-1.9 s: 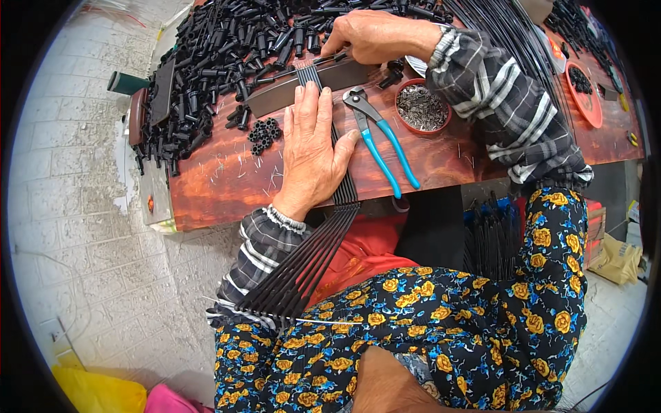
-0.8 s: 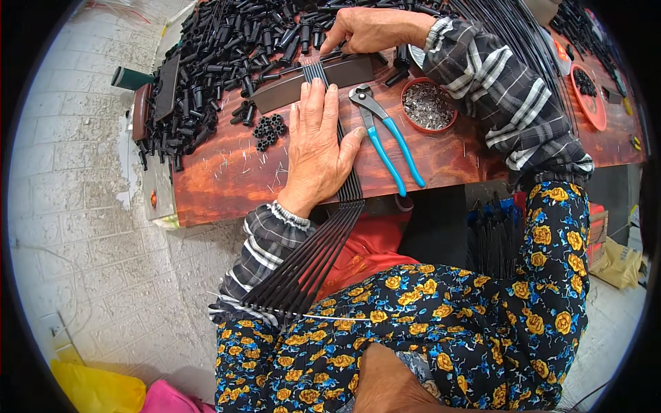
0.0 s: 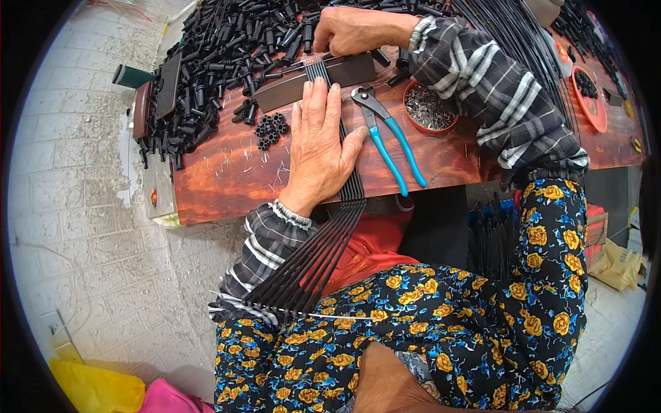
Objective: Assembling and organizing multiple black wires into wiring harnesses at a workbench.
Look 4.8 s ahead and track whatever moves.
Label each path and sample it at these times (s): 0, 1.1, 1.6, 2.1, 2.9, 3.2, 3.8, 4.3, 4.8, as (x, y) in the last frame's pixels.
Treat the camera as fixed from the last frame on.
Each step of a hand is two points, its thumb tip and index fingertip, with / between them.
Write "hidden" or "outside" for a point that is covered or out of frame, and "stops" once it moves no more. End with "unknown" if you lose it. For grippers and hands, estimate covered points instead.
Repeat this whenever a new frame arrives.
bundle of hinged black wire ribs: (351, 193) (348, 140) (344, 290) (324, 217) (335, 187) (385, 250) (355, 201) (326, 230) (334, 244)
left hand: (361, 133)/(335, 88) (315, 88)/(344, 52) (200, 245)/(400, 258) (205, 165)/(233, 173) (289, 195)/(319, 177) (317, 285)/(334, 265) (380, 253)/(384, 245) (261, 256)/(267, 220) (216, 403)/(246, 331)
right hand: (338, 49)/(320, 49) (302, 166)/(325, 119) unknown

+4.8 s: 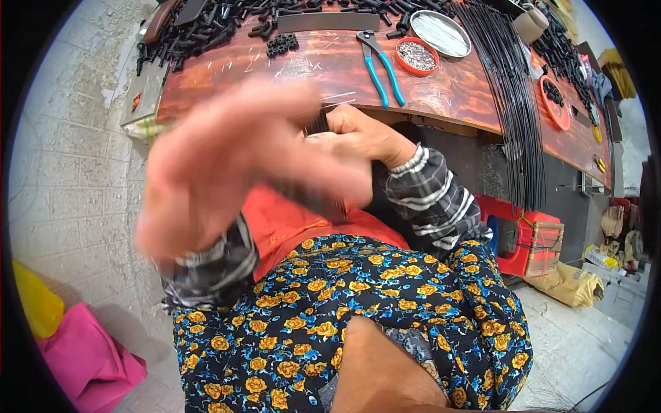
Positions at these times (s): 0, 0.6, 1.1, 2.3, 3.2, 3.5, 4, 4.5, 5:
bundle of hinged black wire ribs: (318, 124) (335, 217) (338, 205) (332, 191) (339, 194) (339, 198) (342, 202) stops
long flanged black plastic sleeve: hidden hidden hidden hidden (253, 29) (248, 24) (246, 36) (270, 97) (279, 100)
left hand: (160, 140)/(276, 43) (302, 131)/(306, 126) (306, 125)/(310, 121) (233, 38)/(222, 47) (264, 35)/(261, 30) (261, 26)/(253, 30) (257, 44)/(250, 47) (292, 89)/(300, 74) (300, 94)/(307, 77)
right hand: (311, 144)/(302, 155) (309, 152)/(309, 166) (316, 146)/(309, 158) (326, 131)/(319, 146) (328, 139)/(320, 150) (325, 142)/(319, 153) (326, 147)/(320, 158) (323, 136)/(318, 151) (327, 133)/(318, 147)

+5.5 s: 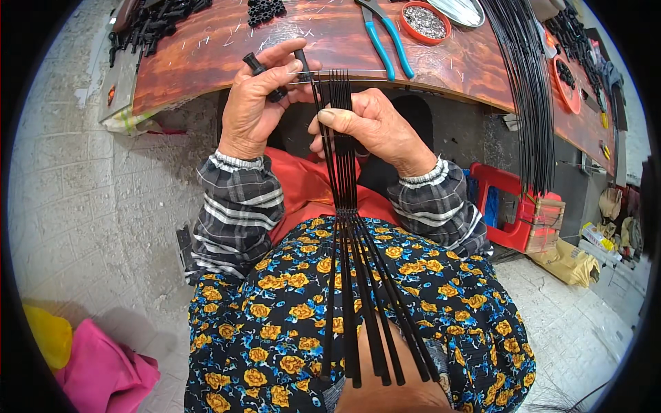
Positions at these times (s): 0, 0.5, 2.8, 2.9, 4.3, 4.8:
long flanged black plastic sleeve: (262, 75) (265, 75) (265, 83) (266, 82) (270, 95) (261, 101)
left hand: (290, 66)/(301, 45) (293, 63)/(304, 44) (303, 68)/(305, 60) (301, 68)/(303, 60) (293, 78)/(298, 66) (277, 79)/(283, 66)
right hand: (322, 115)/(313, 132) (323, 117)/(315, 133) (319, 109)/(325, 122) (319, 108)/(328, 123) (321, 100)/(343, 121) (312, 103)/(331, 123)

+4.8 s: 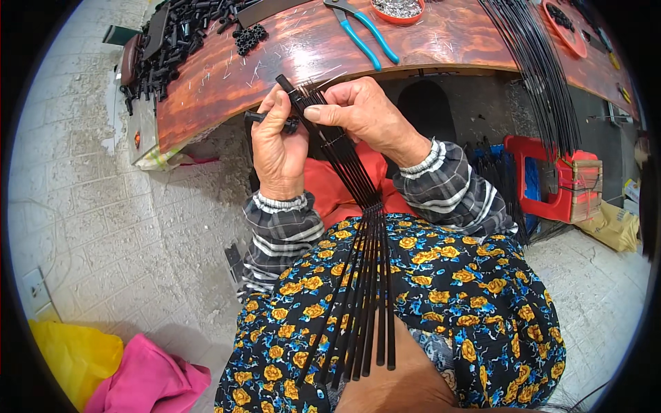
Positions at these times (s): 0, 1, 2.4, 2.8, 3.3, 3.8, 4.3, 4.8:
short black plastic sleeve: (285, 85) (286, 88) (307, 73) (305, 76) (306, 86) hidden hidden hidden
long flanged black plastic sleeve: (264, 120) (268, 122) (243, 76) (276, 49) (287, 59) (287, 58) (284, 64) (285, 67)
left hand: (273, 97)/(277, 84) (278, 98)/(279, 75) (240, 75)/(250, 60) (271, 47)/(284, 34) (281, 53)/(295, 39) (282, 56)/(291, 38) (276, 66)/(291, 40) (285, 71)/(292, 34)
right hand: (307, 112)/(331, 125) (313, 109)/(324, 120) (321, 100)/(312, 96) (323, 103)/(316, 102) (317, 104)/(312, 103) (316, 101)/(314, 107) stops

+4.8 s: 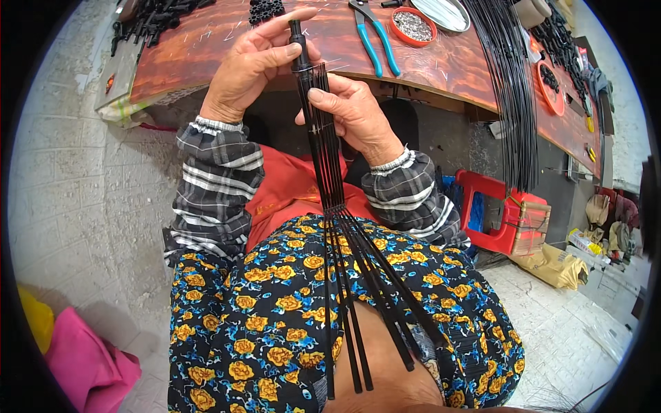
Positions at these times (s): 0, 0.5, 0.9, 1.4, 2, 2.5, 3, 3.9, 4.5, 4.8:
bundle of hinged black wire ribs: (332, 190) (334, 190) (334, 190) (334, 189) (336, 188) (340, 189) (336, 186) (308, 103) (302, 108) (310, 105)
long flanged black plastic sleeve: (299, 45) (297, 45) (297, 49) (302, 47) (300, 48) (296, 52) (294, 48) (292, 17) (285, 18) (291, 21)
left hand: (300, 48)/(316, 18) (294, 58)/(301, 6) (299, 79)/(317, 33) (306, 77)/(323, 30) (305, 76)/(319, 29) (293, 86)/(301, 22) (292, 82)/(286, 20) (300, 49)/(291, 36) (294, 42)/(290, 33) (294, 42)/(292, 29)
right hand: (314, 90)/(306, 96) (312, 89)/(302, 91) (313, 89)/(301, 89) (315, 89)/(304, 84) (316, 90)/(304, 84) (309, 94)/(294, 85) (309, 93)/(294, 87) (299, 65)/(290, 49) (300, 73)/(317, 85) (306, 76)/(319, 92)

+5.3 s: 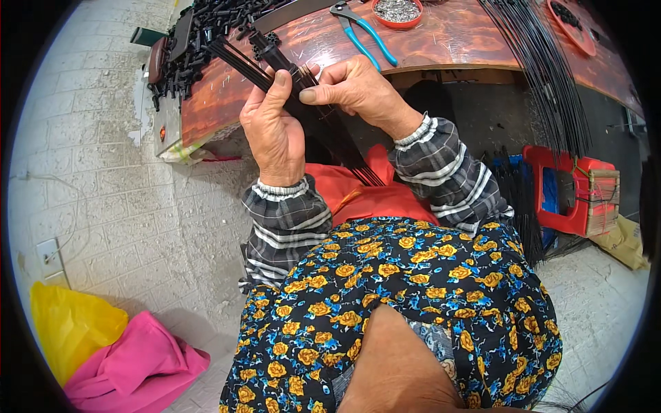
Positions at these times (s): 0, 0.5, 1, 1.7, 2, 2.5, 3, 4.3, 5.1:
long flanged black plastic sleeve: (276, 59) (275, 62) (261, 65) (262, 63) (259, 63) (259, 68) (254, 67) (263, 64) (262, 69)
left hand: (281, 73)/(278, 63) (275, 79)/(274, 67) (277, 79)/(275, 72) (265, 77)/(271, 70) (266, 76)/(267, 69) (261, 81)/(268, 74) (245, 80)/(271, 73) (250, 76)/(271, 69) (245, 80)/(272, 72)
right hand: (303, 97)/(326, 105) (307, 92)/(323, 107) (291, 101)/(308, 115) (287, 97)/(309, 108) (284, 102)/(309, 109) (287, 101)/(309, 108) (279, 100)/(295, 104) (286, 94)/(307, 103) (287, 97)/(307, 104)

